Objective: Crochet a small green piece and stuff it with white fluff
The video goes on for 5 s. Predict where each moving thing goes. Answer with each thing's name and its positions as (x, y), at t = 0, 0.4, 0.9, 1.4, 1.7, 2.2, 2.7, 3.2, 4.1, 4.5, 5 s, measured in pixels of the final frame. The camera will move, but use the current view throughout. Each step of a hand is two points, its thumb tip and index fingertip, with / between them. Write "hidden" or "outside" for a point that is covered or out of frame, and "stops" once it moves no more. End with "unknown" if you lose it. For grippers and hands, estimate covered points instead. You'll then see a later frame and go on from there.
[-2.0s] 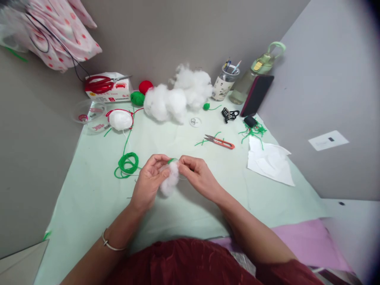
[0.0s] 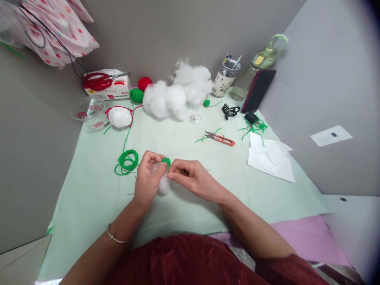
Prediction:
small green crochet piece: (166, 162) (168, 160) (171, 157) (169, 161) (174, 156) (165, 161) (169, 158) (170, 160) (167, 159) (168, 158) (171, 158)
small tuft of white fluff: (163, 181) (168, 181) (171, 177) (169, 184) (167, 175) (169, 181) (172, 177) (174, 179) (173, 176) (169, 175) (174, 173)
left hand: (169, 161)/(160, 162) (171, 160)/(162, 163) (171, 159)/(166, 164) (171, 162)/(161, 164) (168, 157)/(167, 163) (169, 165)/(160, 164) (172, 163)/(164, 164) (171, 165)/(164, 164) (170, 161)/(160, 163) (171, 160)/(162, 158) (176, 166)/(166, 161)
right hand: (166, 172)/(174, 179) (177, 162)/(180, 161) (174, 162)/(181, 168) (171, 172)/(177, 177) (175, 161)/(180, 169) (171, 174)/(176, 176) (173, 165)/(179, 170) (171, 164)/(181, 171) (175, 165)/(179, 161) (170, 164)/(176, 170) (175, 162)/(178, 170)

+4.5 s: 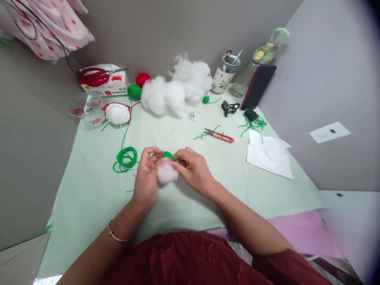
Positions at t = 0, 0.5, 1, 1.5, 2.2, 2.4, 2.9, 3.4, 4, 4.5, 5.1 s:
small green crochet piece: (167, 155) (170, 154) hidden hidden (171, 163) (171, 161) (169, 155) (164, 158) (166, 158) (172, 157) (171, 156)
small tuft of white fluff: (167, 172) (172, 169) (164, 162) (163, 158) (162, 150) (163, 155) (171, 168) (167, 171) (174, 173) (175, 173) (172, 169)
left hand: (169, 157)/(161, 155) (174, 163)/(165, 158) (170, 162)/(162, 161) (170, 162)/(161, 160) (174, 159)/(168, 157) (173, 159)/(163, 158) (164, 160)/(164, 158) (171, 160)/(161, 157) (171, 161)/(161, 160) (174, 161)/(167, 159) (169, 159)/(165, 159)
right hand: (169, 161)/(174, 167) (174, 158)/(177, 167) (175, 166)/(178, 168) (172, 168)/(176, 173) (170, 156)/(176, 168) (167, 165)/(172, 172) (165, 164)/(180, 167) (175, 170)/(175, 175) (171, 156)/(176, 156) (174, 159)/(183, 165) (180, 166)/(181, 165)

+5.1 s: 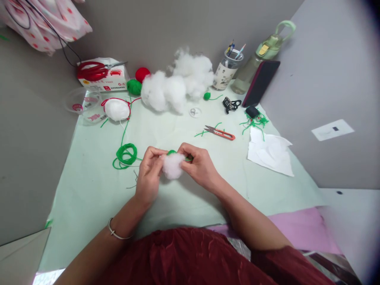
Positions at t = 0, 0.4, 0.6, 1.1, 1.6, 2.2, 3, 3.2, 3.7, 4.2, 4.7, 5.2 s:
small green crochet piece: (172, 153) (167, 156) (170, 155) (169, 153) (170, 152) (166, 152) (153, 146) (154, 146) (159, 150) (139, 142) (155, 149) (161, 152)
small tuft of white fluff: (173, 166) (169, 169) (172, 169) (175, 166) (172, 166) (172, 164) (159, 161) (160, 162) (164, 166) (148, 156) (163, 165) (166, 168)
yellow crochet hook: hidden hidden hidden hidden hidden hidden (188, 163) (187, 162) (192, 154) (200, 183) (199, 169) (189, 168)
left hand: (169, 155)/(166, 156) (177, 161)/(163, 158) (175, 162)/(165, 157) (171, 157)/(165, 151) (168, 155)/(166, 153) (168, 155)/(161, 151) (155, 147)/(150, 144) (157, 149)/(154, 144) (161, 152)/(156, 148) (141, 144)/(133, 141) (156, 151)/(149, 147) (165, 155)/(159, 151)
right hand: (180, 163)/(182, 162) (173, 160)/(179, 169) (175, 161)/(179, 166) (178, 162)/(178, 164) (176, 160)/(179, 164) (174, 163)/(173, 167) (193, 155)/(187, 154) (194, 162)/(187, 162) (194, 156)/(186, 154) (197, 186)/(176, 179) (190, 165)/(178, 162) (178, 164)/(167, 163)

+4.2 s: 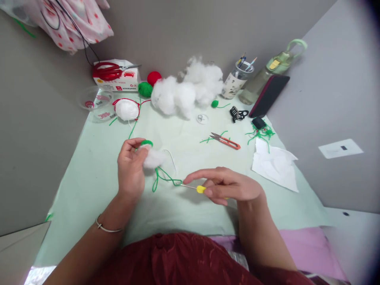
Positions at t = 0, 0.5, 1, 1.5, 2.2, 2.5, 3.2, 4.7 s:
small green crochet piece: (147, 143) (162, 151) (168, 155) (167, 154) (167, 158) (169, 157) (177, 161) (169, 158)
small tuft of white fluff: (154, 158) (169, 169) (172, 172) (171, 169) (166, 175) (169, 175) (175, 180) (168, 173)
yellow crochet hook: (206, 191) (205, 176) (194, 174) (194, 170) (181, 186) (190, 178) (189, 166) (191, 184)
left hand: (149, 146)/(142, 142) (163, 154)/(157, 149) (172, 159)/(166, 154) (170, 159)/(163, 153) (167, 160)/(163, 156) (167, 157)/(166, 154) (176, 161)/(173, 161) (172, 161)/(176, 153)
right hand: (203, 193)/(181, 184) (197, 171)/(184, 166) (185, 169)/(173, 167) (184, 166)/(174, 165) (172, 185)/(163, 172) (178, 176)/(162, 173) (176, 168)/(176, 158) (176, 170)/(170, 179)

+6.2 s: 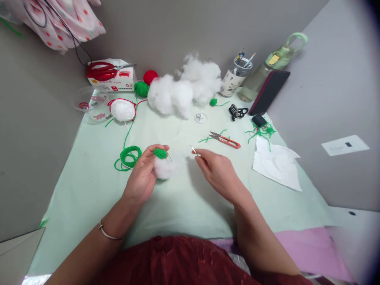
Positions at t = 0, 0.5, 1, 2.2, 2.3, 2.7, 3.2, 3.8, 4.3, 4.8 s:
small green crochet piece: (160, 153) (165, 157) (173, 159) (177, 160) (174, 161) (174, 160) (171, 161) (177, 160) (168, 159) (173, 160)
small tuft of white fluff: (165, 169) (167, 177) hidden (180, 178) (177, 178) (174, 178) (175, 179) (178, 175) (173, 175) (172, 175)
right hand: (195, 158)/(188, 156) (170, 177)/(173, 182) (187, 157)/(195, 165) (180, 163)/(187, 174) (179, 165)/(183, 177) (177, 169)/(185, 175) (179, 169)/(179, 176) (181, 164)/(185, 170) (177, 168)/(178, 174) (180, 165)/(183, 162)

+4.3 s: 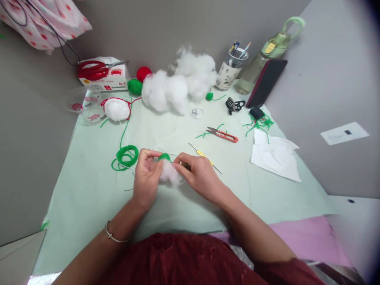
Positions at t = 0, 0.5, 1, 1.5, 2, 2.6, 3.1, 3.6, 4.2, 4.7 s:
small green crochet piece: (164, 157) (168, 157) (173, 158) (169, 159) (168, 160) (172, 157) (169, 158) stops
right hand: (173, 165)/(175, 171) (176, 162)/(179, 159) (178, 167)/(186, 172) (174, 167)/(181, 174) (174, 167)/(177, 175) (175, 163)/(180, 170) (173, 166)/(179, 171) stops

